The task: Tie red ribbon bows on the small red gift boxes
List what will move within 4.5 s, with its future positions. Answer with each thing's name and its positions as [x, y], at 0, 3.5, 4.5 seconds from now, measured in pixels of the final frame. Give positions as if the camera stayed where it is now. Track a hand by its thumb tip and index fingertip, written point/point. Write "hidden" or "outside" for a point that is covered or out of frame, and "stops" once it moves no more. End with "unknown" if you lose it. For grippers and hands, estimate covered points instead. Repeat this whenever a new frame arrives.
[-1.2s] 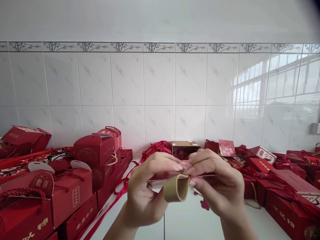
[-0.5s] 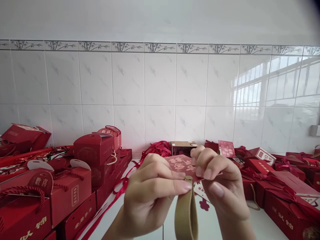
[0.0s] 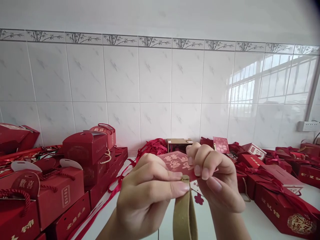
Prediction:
left hand: [174, 185]/[187, 195] [155, 168]/[153, 168] [165, 152]/[164, 147]

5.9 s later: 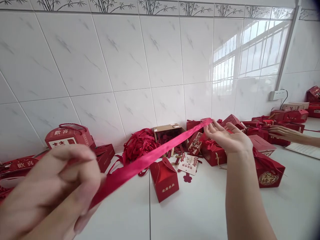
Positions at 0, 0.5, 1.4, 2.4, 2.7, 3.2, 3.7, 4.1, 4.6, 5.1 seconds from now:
small red gift box: [164, 180] [164, 180] [164, 180] [164, 180] [164, 180] [143, 216] [143, 216] [142, 216] [142, 215] [158, 202]
red satin ribbon: [153, 157] [210, 134] [172, 187] outside outside outside outside outside [163, 214] [169, 207]
right hand: [226, 125]/[219, 115] [210, 116]/[209, 112] [173, 183]/[151, 188] [140, 193]/[141, 193] [143, 184]/[145, 194] [155, 182]/[167, 182] [155, 187]/[163, 185] [152, 185]/[150, 185] [156, 148]/[159, 154] [164, 175]/[174, 184]

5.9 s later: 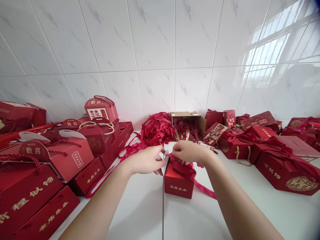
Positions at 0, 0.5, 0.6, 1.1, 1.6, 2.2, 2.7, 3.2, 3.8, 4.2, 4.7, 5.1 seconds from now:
small red gift box: [179, 178] [179, 178] [178, 178] [178, 177] [180, 196] [181, 216] [179, 214] [179, 214] [179, 214] outside outside [183, 238]
red satin ribbon: [190, 175] [193, 174] [193, 175] [191, 169] [189, 184] [194, 194] [192, 191] [197, 178] [204, 186] [212, 185] [204, 195] [207, 190]
left hand: [168, 162]/[167, 157] [166, 154]/[165, 160] [163, 159]/[162, 163] [147, 141]/[145, 143] [169, 172]/[166, 178] [164, 191]/[152, 197] [160, 210]/[160, 215] [148, 172]/[148, 174] [142, 162]/[143, 156] [162, 134]/[157, 129] [152, 104]/[159, 108] [167, 117]/[170, 119]
right hand: [173, 156]/[179, 159] [170, 155]/[171, 162] [169, 156]/[169, 162] [182, 148]/[186, 150] [190, 191]/[194, 184] [205, 198]/[219, 202] [206, 192]/[206, 216] [222, 171]/[224, 173] [239, 162]/[239, 168] [224, 126]/[217, 134] [221, 130]/[208, 130] [220, 123]/[209, 124]

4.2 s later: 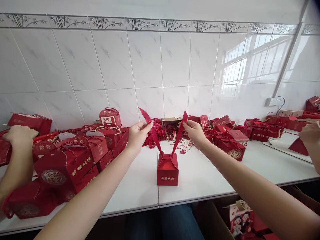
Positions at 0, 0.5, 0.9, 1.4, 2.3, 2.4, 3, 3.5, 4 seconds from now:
red satin ribbon: [176, 143] [171, 143] [172, 143] [173, 147] [171, 145] [171, 145] [161, 141] [161, 146] [167, 163]
left hand: [156, 123]/[154, 123] [152, 113]/[154, 115] [157, 117]/[159, 118] [152, 118]/[155, 119] [157, 118]/[157, 119] [162, 122]/[160, 121] [160, 133]/[161, 128] [141, 139]/[140, 125] [151, 159]/[150, 157]
right hand: [180, 121]/[179, 125] [174, 120]/[172, 122] [175, 119]/[173, 120] [174, 120]/[176, 122] [165, 122]/[167, 124] [163, 126]/[164, 128] [168, 137]/[165, 139] [187, 139]/[195, 145] [181, 158]/[182, 152]

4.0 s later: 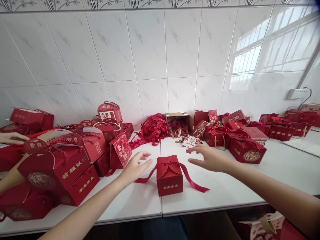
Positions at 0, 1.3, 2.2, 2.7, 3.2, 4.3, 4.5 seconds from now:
small red gift box: [170, 176] [169, 175] [170, 173] [171, 174] [179, 178] [173, 185] [173, 185]
red satin ribbon: [171, 165] [169, 163] [169, 161] [170, 163] [175, 158] [175, 163] [173, 164]
left hand: [152, 160]/[152, 157] [154, 165]/[150, 165] [163, 161]/[153, 167] [158, 180]/[154, 181] [170, 157]/[174, 156] [170, 167]/[176, 169] [170, 167]/[175, 169]
right hand: [189, 160]/[188, 152] [191, 156]/[197, 158] [182, 157]/[185, 163] [188, 162]/[195, 166] [182, 150]/[183, 157] [177, 171]/[180, 169] [178, 174]/[178, 171]

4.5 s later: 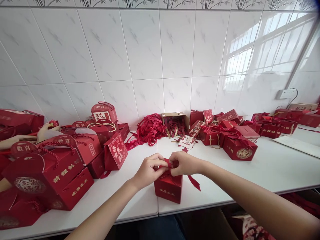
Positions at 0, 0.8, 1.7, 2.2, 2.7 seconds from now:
small red gift box: [169, 185] [170, 182] [170, 182] [170, 191] [209, 128]
red satin ribbon: [169, 164] [169, 168] [168, 168] [168, 176] [209, 115]
left hand: [166, 167]/[171, 169] [168, 158]/[164, 169] [164, 163]/[150, 171] [162, 171]/[155, 175] [147, 165]/[144, 155]
right hand: [173, 174]/[174, 171] [180, 164]/[184, 170] [185, 170]/[188, 173] [185, 192]/[174, 159] [202, 126]/[213, 115]

